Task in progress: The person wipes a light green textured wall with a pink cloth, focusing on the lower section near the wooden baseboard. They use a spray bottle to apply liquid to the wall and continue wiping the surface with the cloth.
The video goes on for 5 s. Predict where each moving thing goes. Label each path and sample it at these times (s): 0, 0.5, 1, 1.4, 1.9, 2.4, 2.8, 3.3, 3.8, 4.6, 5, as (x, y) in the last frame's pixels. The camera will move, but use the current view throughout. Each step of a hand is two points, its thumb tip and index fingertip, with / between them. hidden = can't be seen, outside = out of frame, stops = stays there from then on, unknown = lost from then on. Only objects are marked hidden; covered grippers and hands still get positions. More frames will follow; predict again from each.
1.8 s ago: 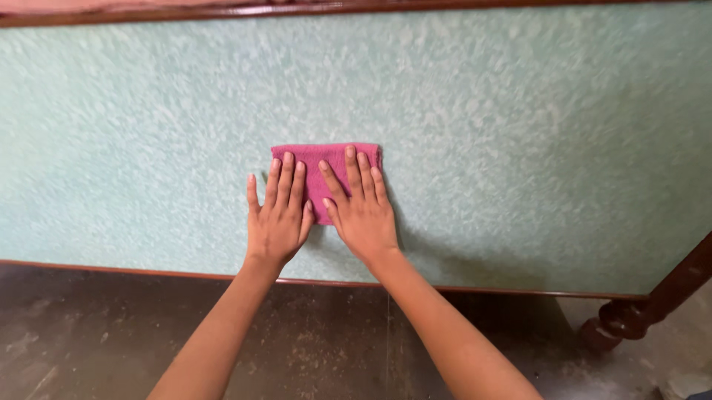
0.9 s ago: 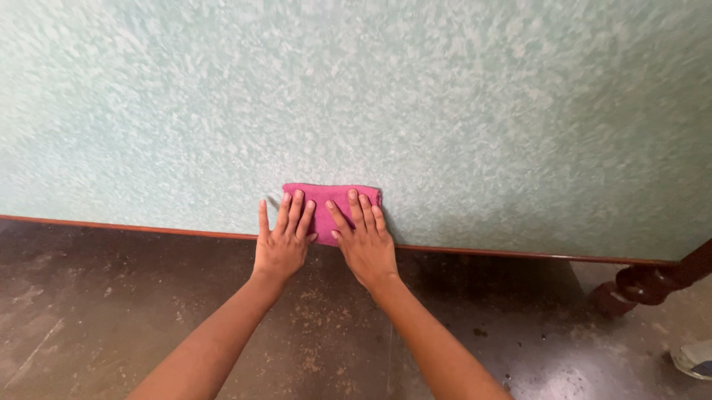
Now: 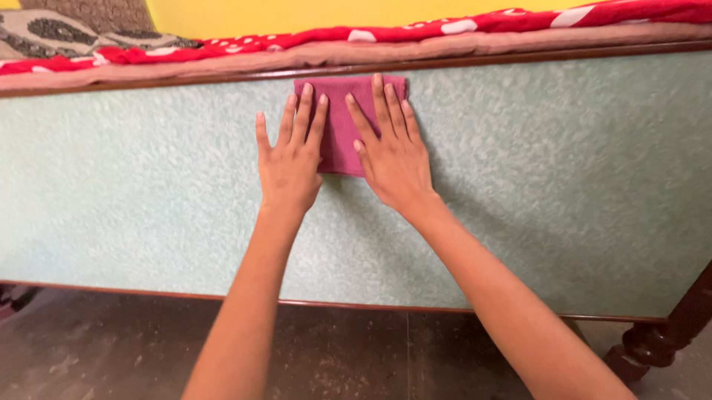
pink cloth: (349, 124) (351, 145) (380, 275) (394, 289) (388, 229) (389, 118) (396, 126) (411, 229) (428, 290) (438, 284) (452, 191)
left hand: (306, 156)/(321, 97) (343, 172)/(325, 128) (368, 299)/(362, 263) (387, 318)/(376, 278) (378, 254)/(366, 214) (371, 147)/(363, 93) (386, 153)/(373, 102) (400, 250)/(392, 213) (410, 316)/(411, 282) (432, 302)/(422, 271) (451, 217)/(433, 171)
right hand: (358, 143)/(352, 98) (354, 164)/(352, 120) (384, 290)/(382, 260) (402, 303)/(396, 275) (392, 245)/(391, 210) (396, 148)/(392, 92) (405, 156)/(401, 102) (421, 251)/(417, 213) (449, 310)/(436, 279) (462, 305)/(444, 270) (481, 223)/(461, 171)

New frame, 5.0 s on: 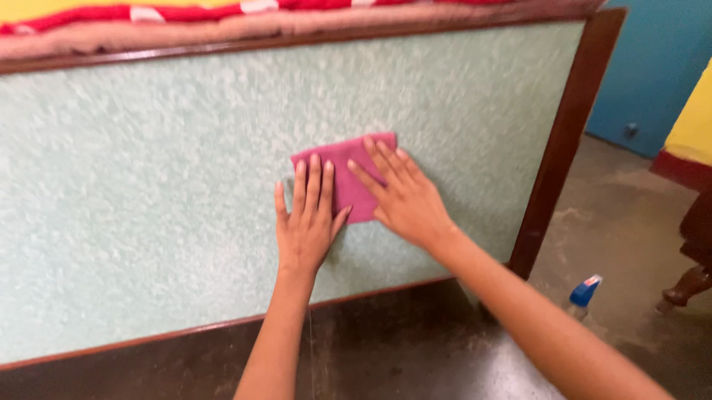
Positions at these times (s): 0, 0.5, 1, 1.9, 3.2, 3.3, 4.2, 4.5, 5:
pink cloth: (346, 180) (371, 100) (367, 107) (397, 234) (411, 169) (412, 133) (434, 131) (449, 215) (454, 252)
left hand: (348, 205)/(326, 163) (372, 132)/(351, 70) (364, 143)/(348, 81) (382, 263)/(381, 229) (394, 181)/(395, 147) (397, 152)/(395, 111) (422, 160)/(425, 113) (424, 246)/(439, 205) (430, 283)/(443, 249)
right hand: (376, 207)/(352, 161) (405, 130)/(383, 71) (385, 140)/(383, 83) (413, 258)/(406, 226) (426, 193)/(424, 154) (425, 161)/(428, 116) (431, 159)/(447, 105) (449, 241)/(461, 202) (466, 276)/(463, 242)

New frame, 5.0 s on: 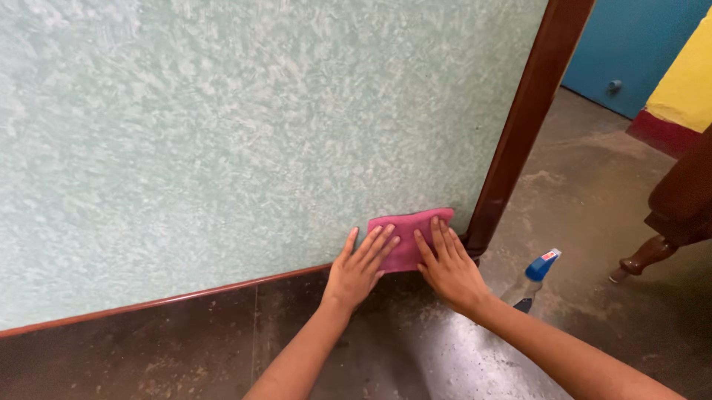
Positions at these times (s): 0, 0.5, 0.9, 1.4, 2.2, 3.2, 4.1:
pink cloth: (408, 240) (418, 209) (450, 68) (465, 41) (453, 198) (375, 232) (228, 258)
left hand: (383, 271)/(397, 236) (387, 237)/(408, 202) (416, 120)/(441, 42) (424, 106)/(460, 18) (417, 229)/(445, 192) (339, 264)/(354, 229) (196, 291)/(198, 254)
right hand: (419, 265)/(418, 230) (421, 235)/(432, 196) (437, 101)/(473, 39) (447, 83)/(507, 3) (442, 225)/(474, 181) (368, 257)/(392, 220) (234, 282)/(251, 243)

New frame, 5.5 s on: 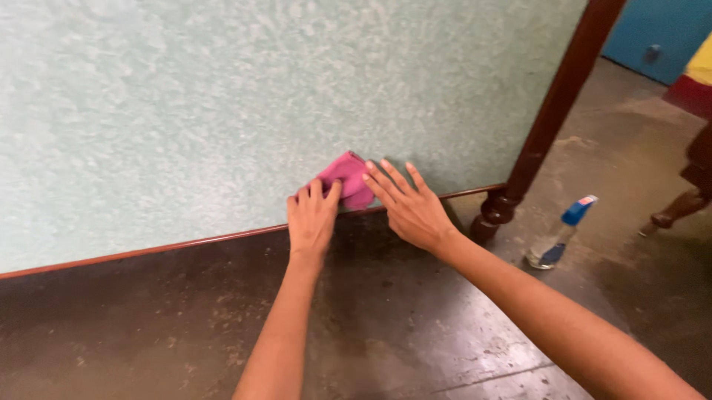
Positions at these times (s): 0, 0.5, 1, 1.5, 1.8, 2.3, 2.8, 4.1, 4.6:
pink cloth: (343, 183) (463, 196) (472, 227) (453, 236) (442, 234) (424, 229) (331, 220) outside outside
clear spray bottle with blue nozzle: (557, 238) (557, 238) (555, 239) (551, 236) (560, 242) (514, 226) (417, 222) (179, 70) (126, 76)
left hand: (327, 201)/(335, 181) (446, 217)/(454, 194) (461, 235)/(457, 214) (448, 246)/(439, 225) (437, 242)/(428, 222) (425, 232)/(412, 218) (329, 222)/(314, 207) outside outside
right hand: (397, 207)/(368, 173) (502, 225)/(517, 179) (554, 231)/(603, 207) (545, 219)/(586, 205) (559, 222)/(587, 219) (517, 197)/(514, 197) (401, 182)/(395, 191) outside outside

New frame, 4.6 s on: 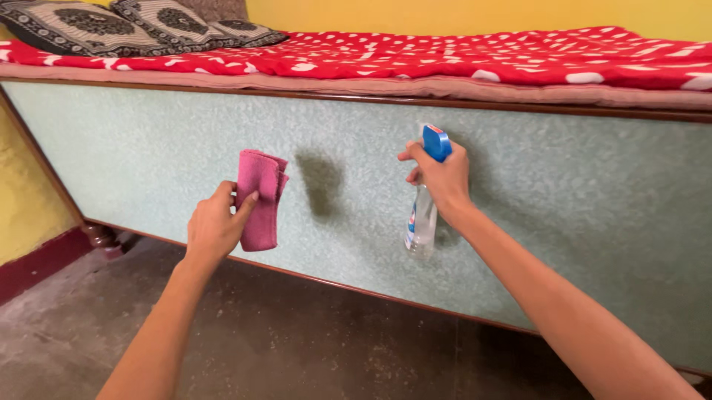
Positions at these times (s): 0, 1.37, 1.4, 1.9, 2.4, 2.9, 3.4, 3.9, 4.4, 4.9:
pink cloth: (260, 200) (230, 188) (231, 188) (238, 196) (225, 196) (199, 191) (204, 185) (220, 175) (245, 155) (224, 173)
clear spray bottle with blue nozzle: (425, 194) (368, 224) (368, 223) (382, 224) (364, 214) (323, 216) (323, 223) (359, 218) (388, 214) (375, 222)
left hand: (256, 196)/(238, 193) (224, 182)/(216, 185) (224, 183)/(217, 184) (233, 192)/(225, 189) (219, 190)/(212, 190) (192, 184)/(184, 184) (196, 177)/(188, 181) (220, 169)/(206, 171) (236, 163)/(224, 157) (229, 175)/(213, 172)
right hand: (411, 143)/(410, 151) (351, 165)/(357, 172) (352, 164)/(358, 172) (367, 162)/(370, 175) (353, 154)/(356, 171) (321, 159)/(322, 169) (321, 163)/(323, 177) (356, 158)/(357, 169) (383, 156)/(385, 164) (372, 169)/(372, 180)

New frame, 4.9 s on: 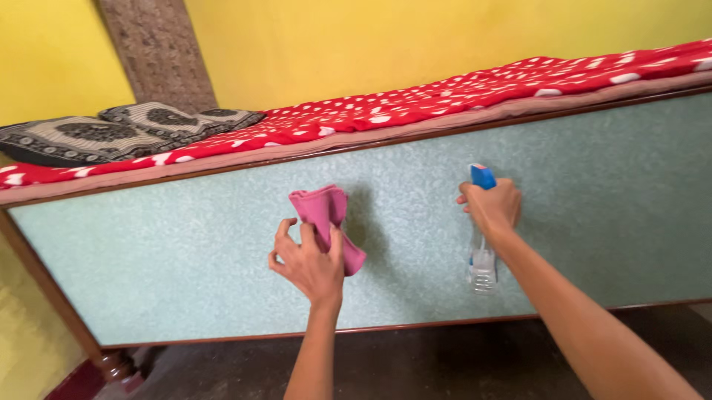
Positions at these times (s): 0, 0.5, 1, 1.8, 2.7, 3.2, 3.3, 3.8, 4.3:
pink cloth: (327, 226) (329, 228) (332, 255) (320, 248) (307, 253) (286, 258) (280, 260) (239, 274) (228, 281)
clear spray bottle with blue nozzle: (483, 233) (499, 227) (490, 231) (504, 223) (424, 245) (382, 249) (375, 249) (313, 251) (322, 281)
left hand: (333, 227)/(315, 228) (338, 238)/(320, 231) (337, 260)/(324, 249) (325, 250)/(310, 247) (311, 251)/(296, 247) (289, 256)/(274, 252) (282, 258)/(267, 252) (242, 270)/(226, 266) (230, 277)/(216, 271)
right hand: (465, 186)/(464, 198) (473, 176)/(477, 191) (517, 161)/(479, 186) (522, 167)/(494, 194) (431, 178)/(414, 202) (385, 188)/(374, 220) (382, 189)/(367, 217) (301, 190)/(298, 220) (315, 221)/(304, 240)

